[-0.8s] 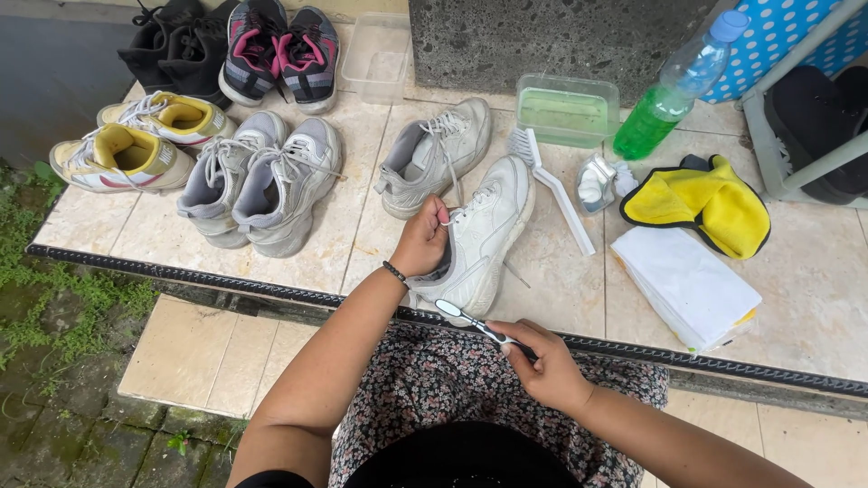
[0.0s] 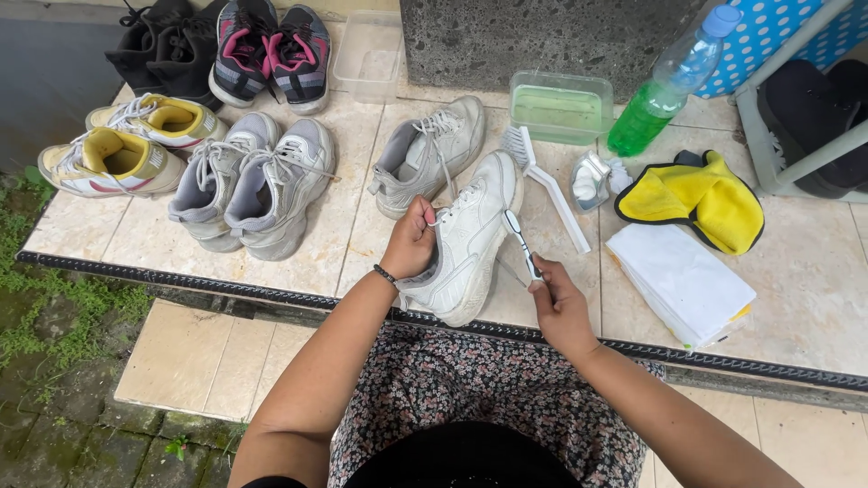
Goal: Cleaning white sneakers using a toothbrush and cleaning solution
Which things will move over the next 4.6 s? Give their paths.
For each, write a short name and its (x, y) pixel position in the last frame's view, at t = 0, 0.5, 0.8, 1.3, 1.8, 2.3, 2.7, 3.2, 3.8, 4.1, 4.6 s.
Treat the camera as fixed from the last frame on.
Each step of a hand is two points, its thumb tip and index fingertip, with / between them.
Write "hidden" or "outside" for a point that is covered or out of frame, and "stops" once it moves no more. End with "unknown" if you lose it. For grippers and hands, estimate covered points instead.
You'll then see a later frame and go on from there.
white sneaker: (468, 241) (472, 241) (472, 245) (482, 245) (486, 246) (486, 244) (490, 245) (502, 250) (494, 247) stops
black and white toothbrush: (523, 249) (526, 224) (494, 289) (522, 238) (526, 236) (509, 261) (533, 241) (555, 269) (531, 253) (535, 250) (531, 241)
left hand: (434, 217)/(431, 221) (438, 219)/(435, 224) (435, 222)/(433, 225) (448, 218)/(444, 223) (450, 221)/(448, 224) (451, 221)/(450, 223) (457, 225)/(459, 218) (504, 232)/(497, 226) (504, 229)/(513, 228) (503, 238)/(505, 244) (500, 234)/(501, 244)
right hand: (540, 285)/(534, 260) (538, 260)/(532, 234) (515, 311)/(503, 286) (545, 262)/(529, 243) (546, 258)/(532, 239) (531, 282)/(516, 263) (554, 269)/(541, 249) (562, 294)/(558, 272) (538, 275)/(534, 249) (545, 278)/(540, 248) (539, 269)/(537, 239)

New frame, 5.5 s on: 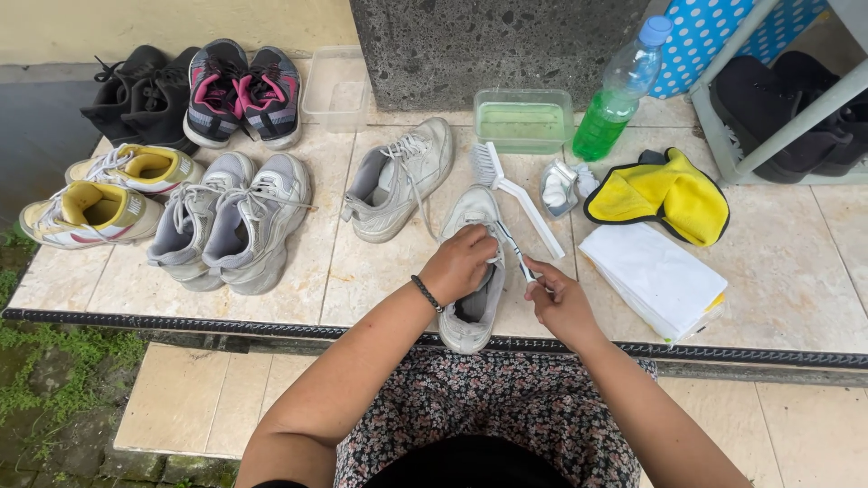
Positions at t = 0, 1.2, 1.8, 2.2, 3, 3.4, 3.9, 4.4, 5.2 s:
white sneaker: (473, 270) (471, 266) (470, 270) (470, 271) (466, 271) (469, 269) (473, 263) (485, 274) (500, 288)
black and white toothbrush: (519, 258) (546, 318) (566, 194) (561, 192) (571, 209) stops
yellow and gray microfiber cloth: (660, 195) (660, 195) (660, 195) (660, 195) (671, 200) (686, 199) (783, 180) (589, 277) (563, 312)
left hand: (486, 253)/(489, 259) (478, 254)/(485, 248) (476, 266)/(481, 258) (474, 265)/(478, 258) (481, 265)/(473, 265) (500, 276)/(484, 276) (502, 287)/(486, 261) (481, 303)/(487, 264) (495, 285)/(510, 269)
right hand: (534, 285)/(525, 259) (558, 336)/(546, 309) (569, 212)/(572, 190) (561, 206)/(570, 192) (614, 195)/(619, 194) (634, 180)/(633, 178) outside (548, 246)/(544, 238) (503, 341)/(491, 337)

